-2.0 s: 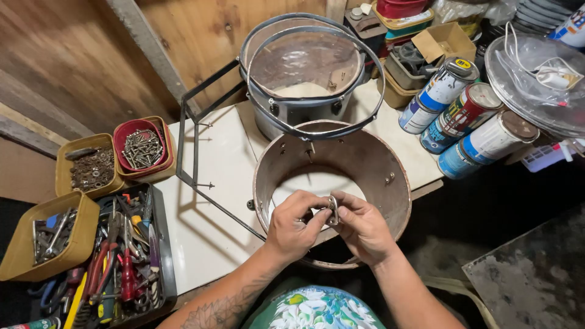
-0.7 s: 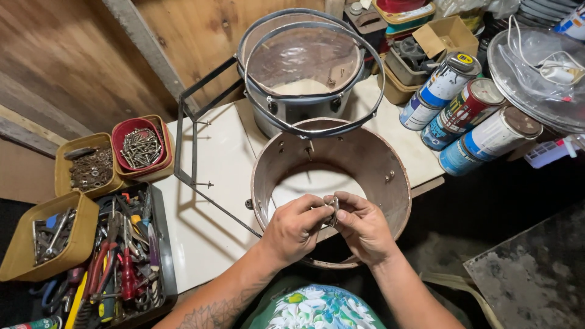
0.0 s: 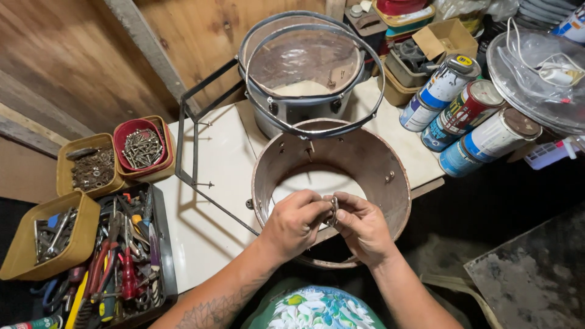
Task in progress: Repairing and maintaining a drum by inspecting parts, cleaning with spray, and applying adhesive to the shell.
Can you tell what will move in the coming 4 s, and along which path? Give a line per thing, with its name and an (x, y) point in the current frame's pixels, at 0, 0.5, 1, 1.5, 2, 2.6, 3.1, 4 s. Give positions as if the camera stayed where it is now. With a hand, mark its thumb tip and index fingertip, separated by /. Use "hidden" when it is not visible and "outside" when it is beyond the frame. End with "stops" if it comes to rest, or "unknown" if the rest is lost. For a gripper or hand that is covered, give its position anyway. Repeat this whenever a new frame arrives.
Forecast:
short silver tension rod: hidden (316, 218) (317, 220) (310, 232) hidden hidden (312, 233) (306, 239)
left hand: (330, 208)/(333, 208) (332, 206)/(332, 203) (333, 207)/(333, 207) (334, 216)/(335, 215) (333, 217)/(334, 219) (326, 212)/(323, 213) (335, 229)/(330, 207) (329, 233)/(324, 212)

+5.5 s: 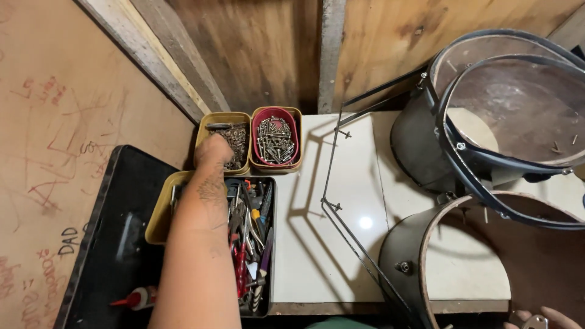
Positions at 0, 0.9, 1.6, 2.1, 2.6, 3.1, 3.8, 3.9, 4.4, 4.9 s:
chrome drum lug: hidden (519, 302) (531, 316) (522, 312) (515, 310) (506, 306) (504, 312) (503, 311) (498, 306) (497, 303)
left hand: (223, 150)/(222, 150) (225, 143)/(224, 146) outside (527, 328)/outside (509, 320)/outside (500, 321)/(496, 320) outside outside outside (503, 327)/(490, 323)

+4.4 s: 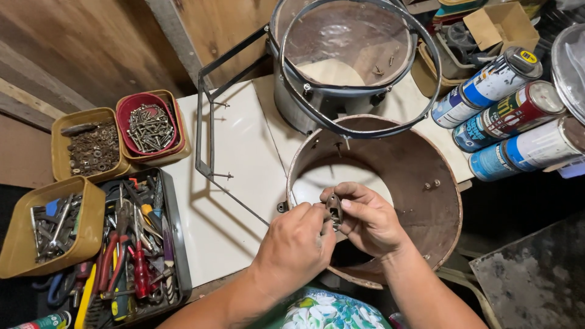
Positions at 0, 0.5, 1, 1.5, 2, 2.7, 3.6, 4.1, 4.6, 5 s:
chrome drum lug: (335, 208) (334, 207) (332, 208) (333, 205) (335, 211) (330, 204) (345, 216) (356, 227) (359, 238) (356, 239)
thin metal nail: hidden hidden hidden hidden hidden (303, 198) (324, 216) (347, 239) hidden hidden
left hand: (328, 222)/(322, 225) (333, 222)/(324, 223) (328, 219)/(320, 225) (329, 218)/(325, 221) (330, 223)/(327, 221) (301, 204)/(306, 192) (320, 218)/(323, 210) (336, 242)/(343, 243) (367, 258)/(361, 258) (355, 253)/(353, 255)
right hand: (344, 205)/(338, 191) (343, 203)/(337, 191) (341, 203)/(329, 191) (334, 198)/(323, 187) (338, 197)/(328, 189) (333, 207)/(330, 176) (336, 235)/(344, 195) (350, 247)/(359, 211) (358, 260)/(369, 219) (353, 259)/(364, 221)

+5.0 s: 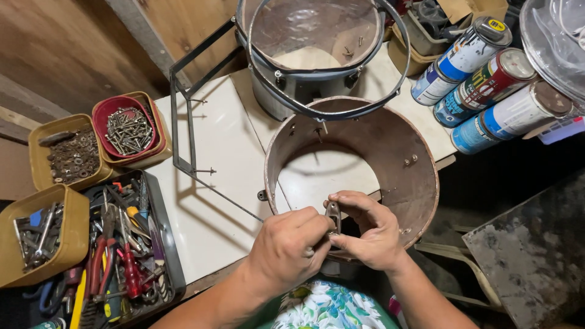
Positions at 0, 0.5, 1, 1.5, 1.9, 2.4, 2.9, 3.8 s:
chrome drum lug: (333, 218) (335, 218) (332, 219) (331, 218) (330, 218) (337, 217) (350, 229) (344, 227)
thin metal nail: hidden hidden hidden hidden hidden (319, 221) (301, 222) hidden
left hand: (330, 230)/(327, 232) (327, 230)/(324, 233) (325, 230)/(315, 240) (326, 229)/(313, 242) (326, 230)/(313, 244) (308, 233)/(316, 228) (299, 229)/(305, 218) (328, 242)/(333, 236)
right hand: (331, 238)/(340, 200) (333, 239)/(342, 201) (332, 239)/(340, 203) (330, 237)/(338, 204) (329, 237)/(336, 203) (335, 241)/(344, 201) (349, 257)/(362, 209) (342, 249)/(354, 209)

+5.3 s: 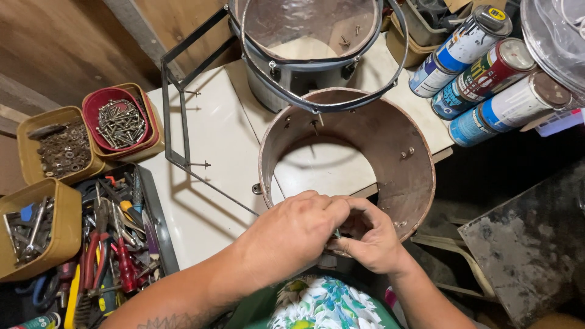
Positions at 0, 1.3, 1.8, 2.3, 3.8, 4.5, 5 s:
chrome drum lug: (335, 234) (344, 203) (344, 196) (338, 194) (414, 184) (388, 159) (398, 159)
left hand: (329, 232)/(336, 222) outside (238, 159)/(236, 146) (345, 198)/(340, 179) (414, 192)/(405, 168) (393, 172)/(375, 150) unknown
right hand: (331, 242)/(337, 206) (342, 223)/(352, 190) (334, 212)/(353, 181) (329, 214)/(344, 185) (527, 157)/(516, 153) outside/(582, 85) outside

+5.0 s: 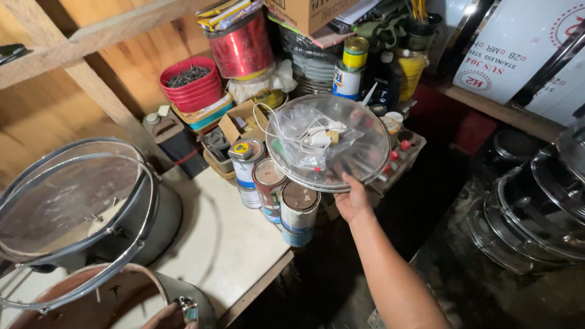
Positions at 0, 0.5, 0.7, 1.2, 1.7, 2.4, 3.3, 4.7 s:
chrome drum lug: (182, 316) (194, 312) (198, 310) (193, 319) (192, 313) hidden hidden hidden
clear drumheads with a plastic bag and white cord on top: (327, 143) (320, 135) (306, 124) (280, 82) (275, 92) (271, 114) (260, 134) (251, 135)
right hand: (344, 166)/(342, 162) (342, 166)/(347, 153) (334, 154)/(338, 140) (334, 96)/(325, 86) (326, 111)/(320, 96) (316, 135)/(308, 124) (298, 146)/(293, 135) (330, 169)/(330, 168)

